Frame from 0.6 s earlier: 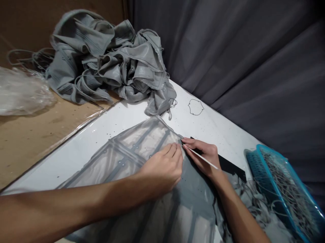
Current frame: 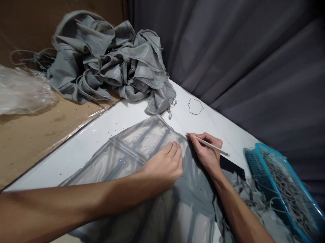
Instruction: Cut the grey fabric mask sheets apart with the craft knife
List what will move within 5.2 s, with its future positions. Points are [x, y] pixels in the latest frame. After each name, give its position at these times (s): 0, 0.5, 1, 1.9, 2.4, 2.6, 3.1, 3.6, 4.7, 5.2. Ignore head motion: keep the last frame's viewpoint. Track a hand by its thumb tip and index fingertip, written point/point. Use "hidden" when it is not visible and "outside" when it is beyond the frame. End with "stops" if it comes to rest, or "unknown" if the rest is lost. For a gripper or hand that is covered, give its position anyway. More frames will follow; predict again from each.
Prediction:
white craft knife: [208, 144] [204, 156] [198, 160] [198, 155] [197, 154] [199, 155] [199, 155] [200, 155] [198, 153] [204, 147]
left hand: [178, 167]/[182, 152] [178, 168]/[182, 150] [180, 169]/[182, 151] [181, 169]/[183, 152] [182, 173]/[182, 151] [181, 172]/[182, 150] [182, 173]/[182, 150] [182, 172]/[182, 150] [182, 172]/[182, 152] [187, 173]/[182, 153]
right hand: [190, 135]/[191, 141] [185, 145]/[185, 148] [185, 147]/[183, 151] [183, 145]/[182, 147] [183, 145]/[182, 147] [183, 145]/[183, 146] [183, 145]/[182, 146] [183, 146]/[183, 147] [183, 142]/[183, 148] [184, 138]/[187, 142]

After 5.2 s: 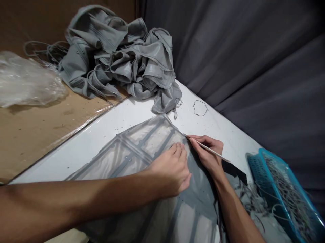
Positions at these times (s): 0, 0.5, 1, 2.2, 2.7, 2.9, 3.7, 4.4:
white craft knife: [209, 149] [201, 153] [193, 144] [186, 151] [190, 144] stops
left hand: [191, 174]/[186, 154] [182, 154]/[178, 142] [176, 151]/[175, 138] [177, 151]/[176, 140] [176, 149]/[176, 140] [176, 147]/[173, 145] [174, 147]/[171, 148] [175, 147]/[172, 148]
right hand: [190, 138]/[192, 143] [190, 145]/[185, 144] [179, 138]/[177, 138] [178, 136]/[177, 143] [177, 135]/[176, 138] [176, 136]/[174, 139] stops

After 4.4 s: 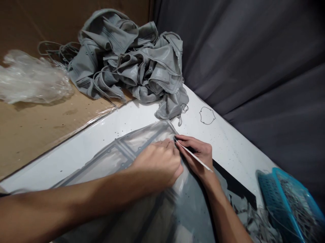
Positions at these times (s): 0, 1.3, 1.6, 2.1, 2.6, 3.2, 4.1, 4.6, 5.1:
white craft knife: [193, 155] [199, 149] [196, 142] [185, 141] [187, 141] [186, 141] [186, 136] [181, 145] [180, 144]
left hand: [176, 158]/[173, 158] [177, 160]/[174, 154] [166, 131]/[163, 130] [161, 118]/[167, 114] [161, 125]/[166, 119] [160, 120]/[162, 118] [162, 125]/[161, 122] stops
right hand: [179, 144]/[176, 147] [181, 137]/[181, 141] [176, 135]/[175, 136] [168, 135]/[167, 138] [168, 135]/[167, 137] [168, 134]/[167, 136] [167, 132]/[166, 132] [167, 135]/[165, 137] [169, 136]/[166, 137]

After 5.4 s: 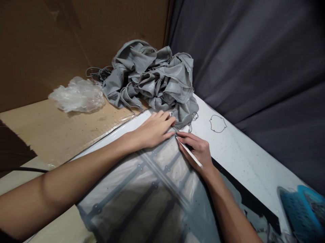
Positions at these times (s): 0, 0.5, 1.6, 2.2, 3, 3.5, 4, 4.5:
white craft knife: [189, 152] [185, 155] [189, 146] [185, 151] [191, 142] [179, 134] [178, 136] [178, 133]
left hand: [175, 132]/[172, 128] [173, 132]/[172, 127] [171, 129]/[172, 129] [171, 133]/[171, 129] [168, 132]/[166, 118] [166, 132]/[160, 123] stops
right hand: [180, 142]/[175, 143] [178, 140]/[176, 146] [177, 138]/[174, 139] [177, 139]/[174, 144] [178, 132]/[176, 135] [166, 129]/[164, 131] [166, 129]/[164, 132] [166, 126]/[166, 132]

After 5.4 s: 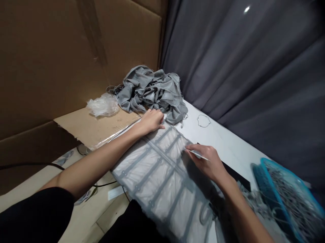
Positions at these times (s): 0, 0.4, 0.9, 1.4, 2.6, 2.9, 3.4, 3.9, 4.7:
white craft knife: [197, 154] outside outside outside outside outside outside outside hidden
grey fabric mask sheet: [161, 172] [161, 172] [161, 172] [165, 161] [163, 157] [165, 157] [165, 157] [164, 157] [160, 153]
wide grey fabric offcut: hidden hidden hidden hidden hidden hidden hidden outside [227, 180]
left hand: [165, 127]/[162, 123] [187, 180]/[186, 182] outside outside outside outside outside outside outside/[172, 242]
right hand: [188, 150]/[185, 151] [217, 232]/[214, 230] outside outside outside outside outside outside [259, 181]/[250, 171]

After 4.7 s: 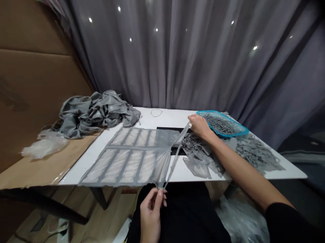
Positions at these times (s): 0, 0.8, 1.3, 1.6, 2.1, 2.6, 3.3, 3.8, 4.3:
white craft knife: hidden [209, 135] [190, 183] [193, 190] [192, 190] [186, 203] [194, 160] [209, 132] [221, 108]
wide grey fabric offcut: [182, 135] [203, 126] stops
left hand: [163, 189]/[165, 193] [163, 186]/[167, 195] [169, 187]/[170, 201] [169, 188]/[170, 202] [170, 188]/[169, 203] [169, 191]/[168, 207] [161, 186]/[164, 196] unknown
right hand: [194, 123]/[189, 122] [195, 137]/[196, 142] [171, 180]/[174, 185] [175, 185]/[178, 192] [175, 186]/[177, 194] [176, 187]/[173, 194] [191, 149]/[186, 150] [209, 105]/[212, 101] [206, 111]/[205, 114]

